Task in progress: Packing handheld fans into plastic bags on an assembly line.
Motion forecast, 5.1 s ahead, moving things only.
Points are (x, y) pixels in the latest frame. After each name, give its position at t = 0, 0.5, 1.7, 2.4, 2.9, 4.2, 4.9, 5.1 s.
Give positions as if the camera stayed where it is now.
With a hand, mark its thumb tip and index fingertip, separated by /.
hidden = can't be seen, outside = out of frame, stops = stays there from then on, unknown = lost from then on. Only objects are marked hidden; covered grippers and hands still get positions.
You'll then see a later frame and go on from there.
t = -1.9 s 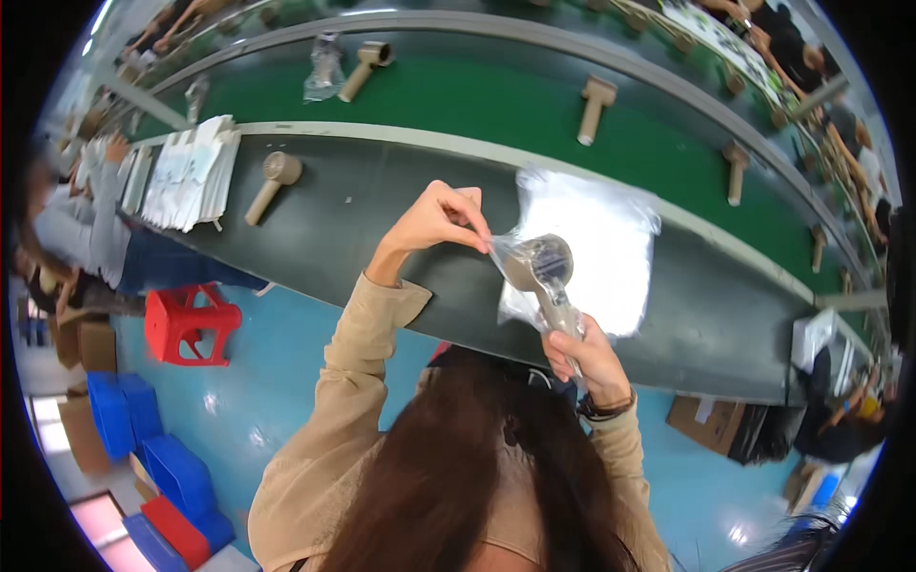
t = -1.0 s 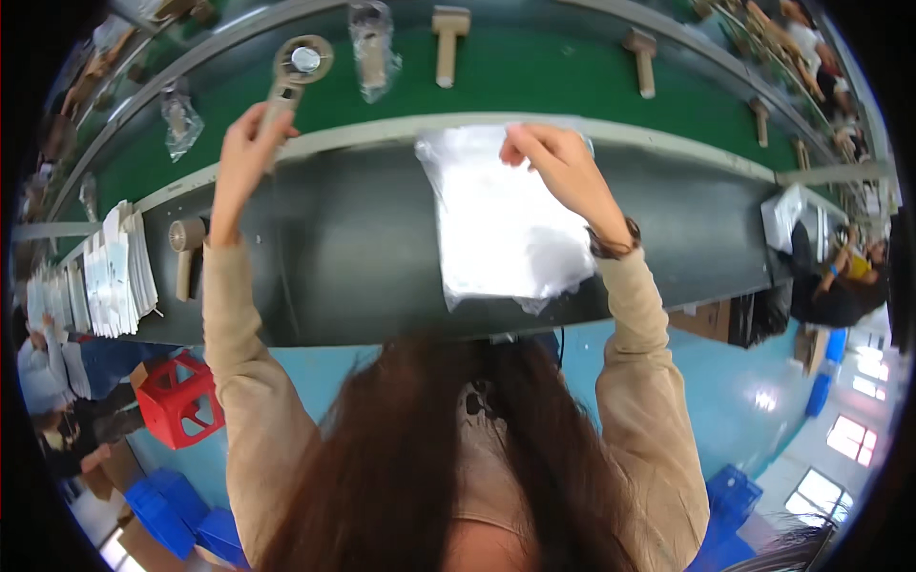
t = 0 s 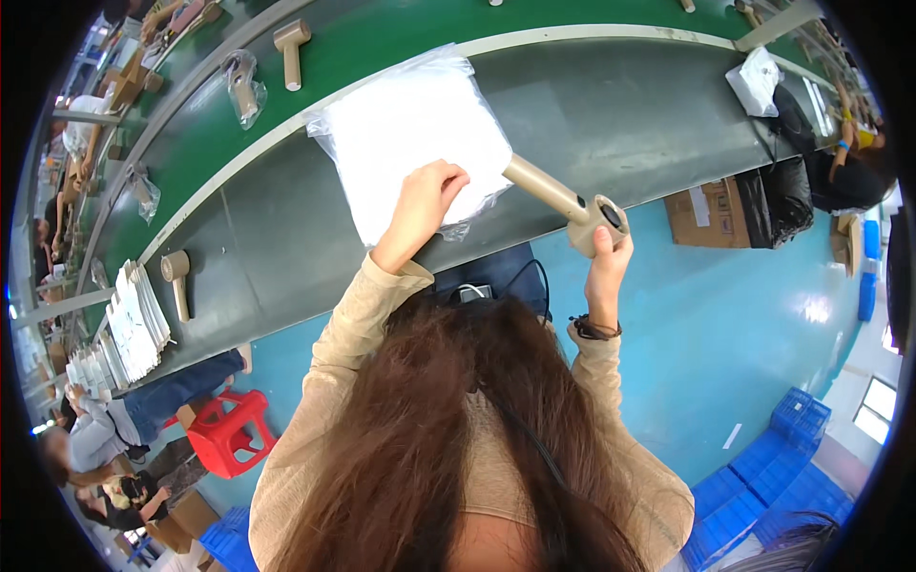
beige handheld fan: (575, 209) (572, 215) (562, 231) (557, 192) (563, 181) (533, 176) (524, 165) (533, 163)
clear plastic bag: hidden hidden (474, 204) (509, 181) (522, 170) (536, 165) stops
left hand: (466, 184)/(461, 177) (466, 201)/(466, 194) (477, 194)/(477, 186) (521, 209)/(523, 201) (542, 204)/(539, 195) (526, 225)/(511, 171) (521, 225)/(501, 166) (533, 216)/(506, 154)
right hand: (593, 225)/(597, 204) (590, 232)/(594, 209) (563, 256)/(589, 225) (538, 213)/(567, 180) (538, 198)/(570, 161) (560, 186)/(562, 180) (566, 206)/(567, 201) (556, 208)/(561, 203)

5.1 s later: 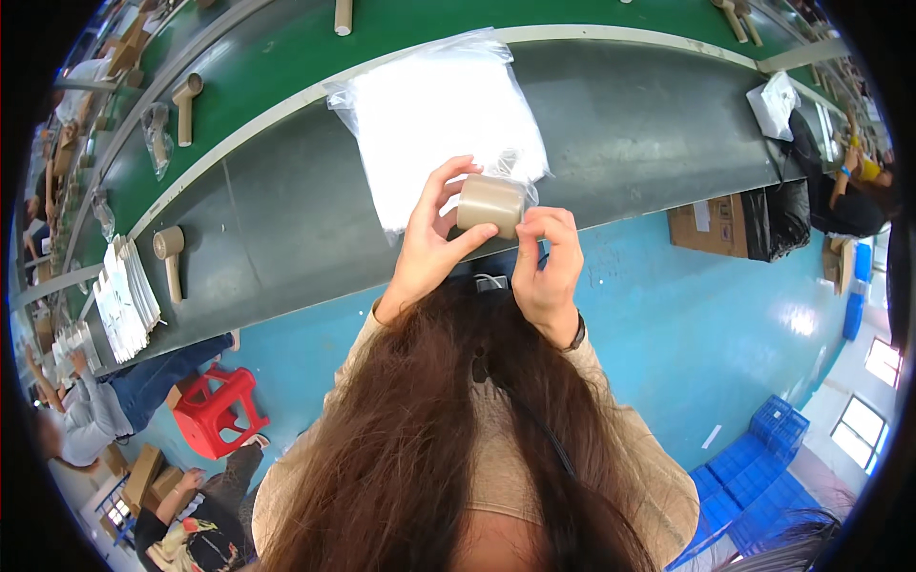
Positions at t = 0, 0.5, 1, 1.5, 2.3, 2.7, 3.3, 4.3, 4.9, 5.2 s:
beige handheld fan: (492, 202) (497, 185) (489, 175) (515, 177) (466, 155) (411, 164) (425, 155) outside (242, 12) (242, 12)
beige handheld fan: (185, 104) (185, 104) (185, 104) (185, 104) (185, 104) (185, 104) (185, 104) (146, 159) (194, 188) (208, 198)
beige handheld fan: (343, 14) (343, 14) (343, 14) (343, 14) (343, 14) (343, 14) (343, 14) (343, 14) (155, 82) (87, 140)
clear plastic bag: (508, 179) (501, 180) (499, 178) (524, 180) (438, 173) (411, 163) (400, 162) outside (244, 12) (244, 12)
left hand: (499, 235)/(477, 165) (501, 218)/(486, 172) (490, 196)/(458, 163) (467, 168)/(452, 148) (422, 162)/(411, 150) (450, 158)/(441, 152) (371, 169)/(370, 167) (156, 169)/(151, 182) (220, 215)/(213, 230) (236, 219)/(232, 226)
right hand: (524, 227)/(529, 226) (513, 236)/(513, 237) (529, 201)/(532, 197) (525, 198)/(528, 154) (505, 178)/(510, 152) (487, 160)/(509, 145) (473, 179)/(487, 153) outside (226, 72)/(239, 63) (250, 53)/(246, 54)

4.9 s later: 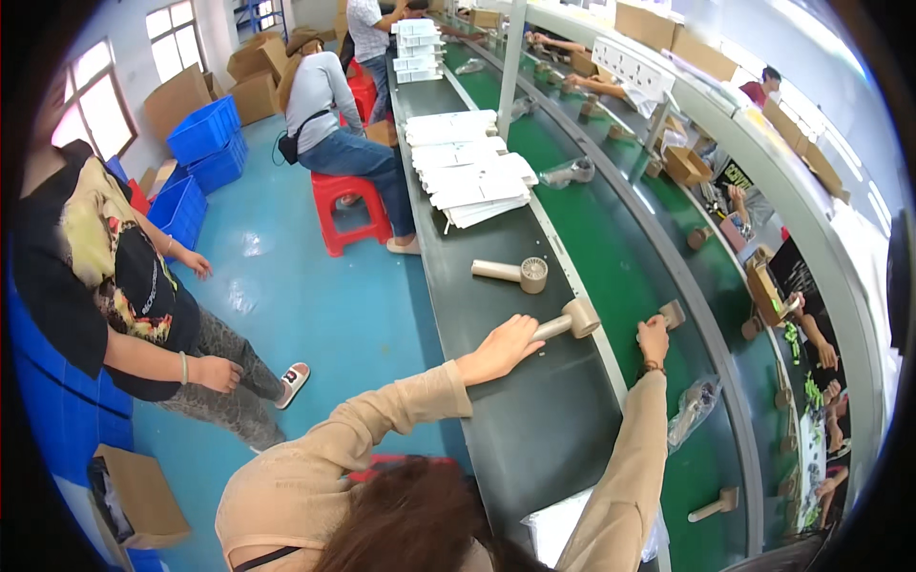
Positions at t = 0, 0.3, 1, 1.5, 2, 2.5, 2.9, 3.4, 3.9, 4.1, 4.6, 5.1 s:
beige handheld fan: (668, 317) (677, 369) (582, 486) (573, 512) (592, 514) (605, 515) outside outside outside outside outside outside
left hand: (543, 344)/(531, 334) (531, 345)/(525, 339) (581, 512)/(591, 510) (555, 559)/(576, 537) (578, 558)/(593, 538) (582, 549)/(599, 533) (582, 548)/(618, 526) (591, 556)/(619, 530) outside/(634, 554) outside/(625, 551) (593, 554)/(592, 561) outside
right hand: (644, 315)/(648, 322) (660, 386)/(660, 379) outside/(563, 571) (577, 569)/(580, 570) (584, 559)/(591, 559) (633, 568)/(649, 562) outside outside outside outside outside outside

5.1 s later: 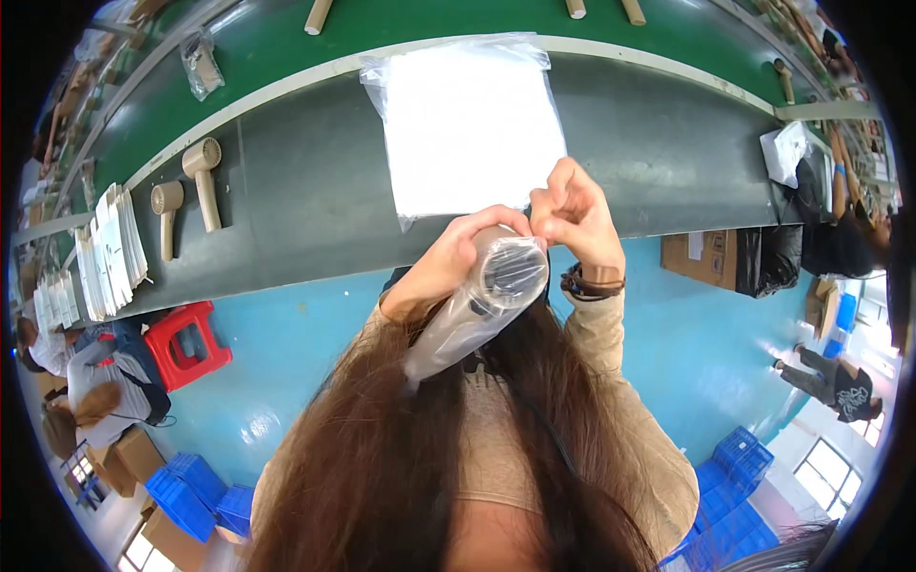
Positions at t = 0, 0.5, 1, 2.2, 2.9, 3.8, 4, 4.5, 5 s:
beige handheld fan: (491, 290) (436, 198) (348, 99) (289, 24) stops
beige handheld fan: (319, 14) (319, 14) (319, 14) (421, 137) (426, 122) (519, 87) (608, 143) (566, 169) (532, 161)
clear plastic bag: (477, 307) (449, 211) (330, 94) (290, 28) stops
clear plastic bag: hidden hidden hidden hidden (506, 178) (523, 193) (524, 192) (520, 203) (499, 213)
left hand: (523, 257)/(525, 236) (457, 170)/(482, 181) (333, 72)/(335, 86) (460, 191)/(457, 182) (473, 171)/(465, 167) (490, 180)/(484, 175) (491, 179)/(485, 177) (498, 182)/(500, 191) (504, 168)/(509, 138)
right hand: (538, 225)/(554, 195) (472, 260)/(478, 199) (435, 153)/(426, 126) (538, 172)/(540, 166) (548, 135)/(547, 126) (537, 75)/(545, 29) (662, 167)/(668, 64) (559, 197)/(597, 104) (527, 179)/(549, 104)

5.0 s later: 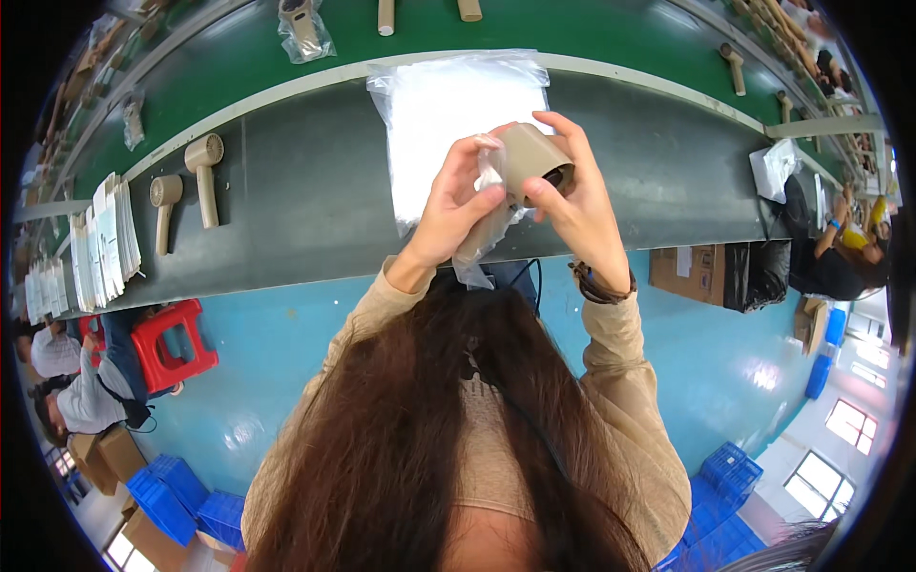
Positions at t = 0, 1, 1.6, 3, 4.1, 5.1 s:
beige handheld fan: (521, 174) (516, 209) (518, 233) (421, 161) (347, 8) (347, 8)
beige handheld fan: (386, 14) (386, 14) (386, 14) (386, 14) (345, 74) (478, 122)
clear plastic bag: (487, 222) (523, 225) (522, 229) (404, 180) (347, 12) (347, 12)
left hand: (493, 178)/(499, 150) (509, 183)/(519, 166) (506, 207)/(523, 203) (426, 138)/(458, 136) (356, 126)/(371, 127) (501, 191)/(491, 187)
right hand: (515, 189)/(539, 119) (528, 199)/(551, 152) (548, 208)/(553, 198) (463, 218)/(465, 193) (538, 193)/(538, 186) (481, 87)/(483, 74)

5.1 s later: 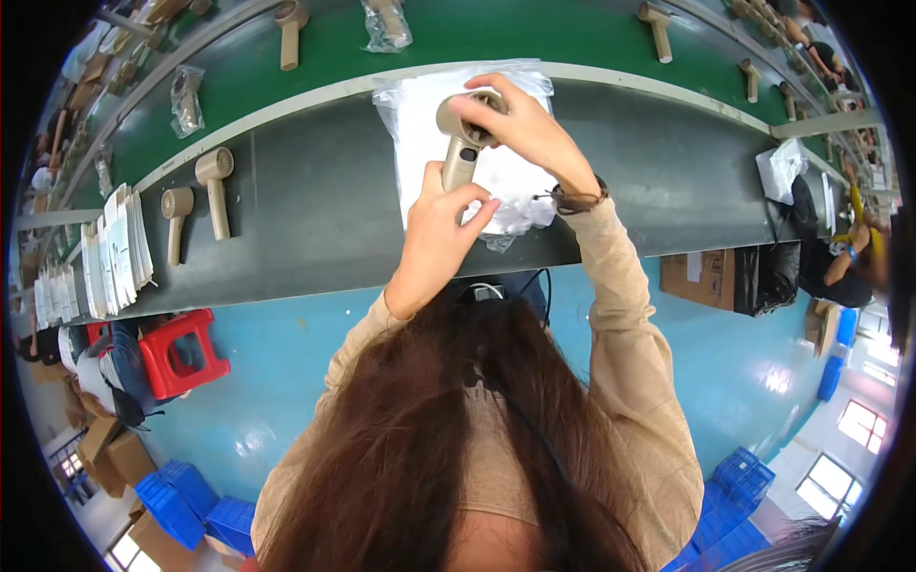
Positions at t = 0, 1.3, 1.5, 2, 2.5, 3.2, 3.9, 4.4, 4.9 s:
beige handheld fan: (467, 139) (521, 182) (522, 184) (514, 212) (518, 233) (484, 227) (500, 262) (488, 216) (487, 141)
clear plastic bag: (512, 209) (498, 226) (489, 232) (495, 265) (508, 260) (481, 252) (494, 281) (490, 228) (454, 171)
left hand: (495, 205)/(486, 202) (473, 182)/(486, 194) (486, 187)/(496, 174) (503, 203)/(495, 170) (499, 195)/(505, 184) (448, 178)/(491, 170) (466, 201)/(522, 208) (432, 182)/(472, 161) (420, 169)/(407, 155)
right hand: (471, 102)/(475, 88) (511, 210)/(529, 142) (516, 211)/(532, 136) (533, 208)/(578, 178) (552, 193)/(572, 173) (536, 196)/(532, 192) (555, 247)/(566, 230) (532, 163)/(527, 136) (464, 203)/(460, 180)

